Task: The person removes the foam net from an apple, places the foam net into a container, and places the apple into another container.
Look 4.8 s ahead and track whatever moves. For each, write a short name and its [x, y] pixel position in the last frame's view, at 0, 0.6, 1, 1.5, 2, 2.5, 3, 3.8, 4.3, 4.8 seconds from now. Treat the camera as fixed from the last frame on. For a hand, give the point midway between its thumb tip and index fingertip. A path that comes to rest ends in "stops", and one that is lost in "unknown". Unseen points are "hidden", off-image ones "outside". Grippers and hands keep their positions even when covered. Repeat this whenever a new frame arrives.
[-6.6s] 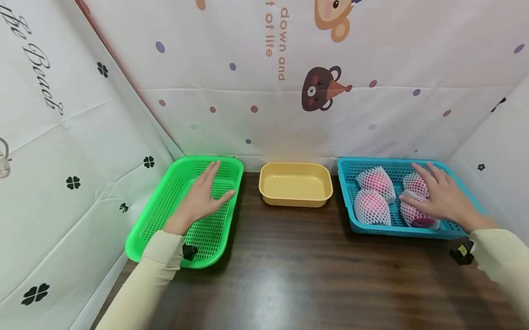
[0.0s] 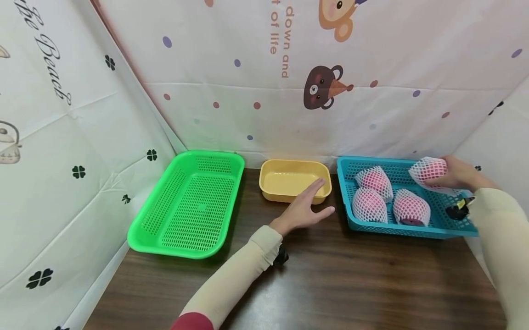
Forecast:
red apple: hidden [432, 167] [425, 167] [417, 167] [403, 172] [390, 178] [371, 183] [345, 186] [329, 189] [317, 193]
white foam net: hidden [428, 167] [421, 167] [412, 167] [398, 171] [386, 177] [366, 182] [342, 185] [326, 189] [314, 192]
left hand: [333, 195] [318, 192] [309, 192] [298, 191] [288, 193] [281, 195] [277, 199] [273, 200] stops

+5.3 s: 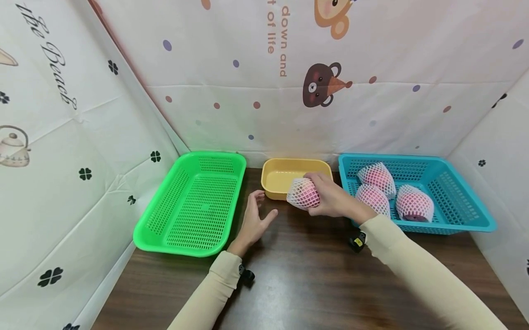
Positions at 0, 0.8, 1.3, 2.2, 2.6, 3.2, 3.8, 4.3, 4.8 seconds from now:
red apple: [307, 194] [294, 203] [289, 208] [288, 211] [289, 212] [289, 212] [290, 211] stops
white foam net: [303, 193] [291, 202] [287, 208] [286, 211] [286, 212] [286, 212] [288, 211] [290, 207] [292, 207]
right hand: [307, 194] [296, 204] [292, 209] [289, 211] [289, 211] [289, 211] [293, 212] [300, 212] [308, 212]

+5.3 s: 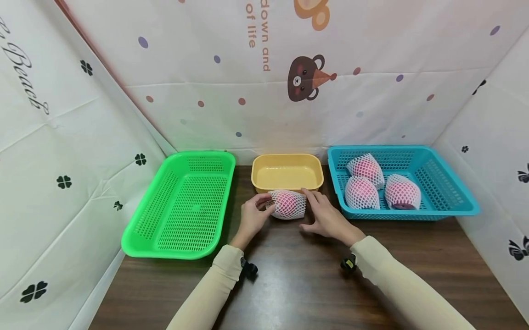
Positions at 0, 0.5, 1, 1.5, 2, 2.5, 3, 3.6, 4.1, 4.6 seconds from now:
red apple: [284, 204] [285, 203] [284, 204] [284, 206] [283, 206] [280, 208] [275, 210] [270, 211] [262, 214] [258, 217]
white foam net: [287, 204] [289, 204] [292, 207] [293, 208] [293, 208] [292, 210] [288, 210] [280, 210] stops
left hand: [276, 202] [279, 200] [287, 203] [287, 208] [286, 209] [285, 209] [280, 210] [276, 212] [267, 213] [264, 217]
right hand: [303, 208] [306, 209] [308, 210] [310, 211] [308, 212] [302, 213] [296, 211] [292, 210] [294, 210] [293, 206]

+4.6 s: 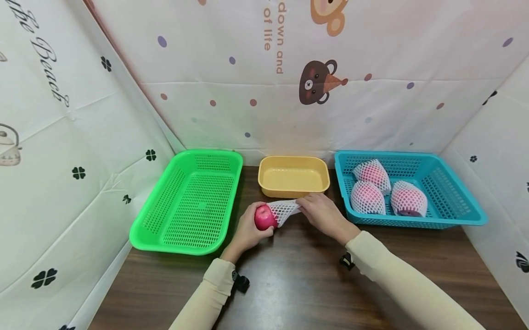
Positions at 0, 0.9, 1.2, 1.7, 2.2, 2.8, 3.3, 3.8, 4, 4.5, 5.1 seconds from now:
white foam net: [283, 211] [282, 191] [282, 178] [280, 168] [280, 166] [279, 165] [274, 168] [274, 172] stops
right hand: [299, 208] [295, 182] [290, 170] [290, 170] [288, 167] [284, 167] [279, 170] [277, 177] [277, 177] stops

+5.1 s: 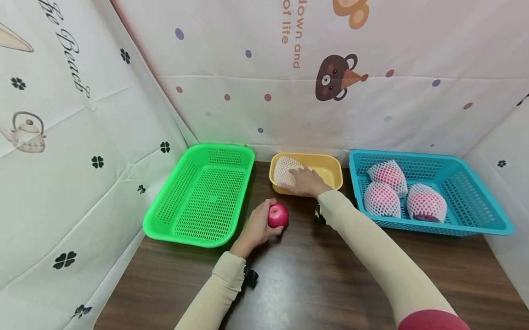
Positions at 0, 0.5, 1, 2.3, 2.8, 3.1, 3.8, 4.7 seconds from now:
red apple: [278, 216] [280, 216] [280, 217] [270, 194] [248, 183] [236, 178] [212, 178] [201, 182]
left hand: [282, 217] [281, 218] [282, 219] [274, 198] [252, 185] [239, 180] [213, 180] [202, 180]
right hand: [286, 178] [289, 186] [288, 188] [279, 192] [270, 192] [264, 195] [248, 199] unknown

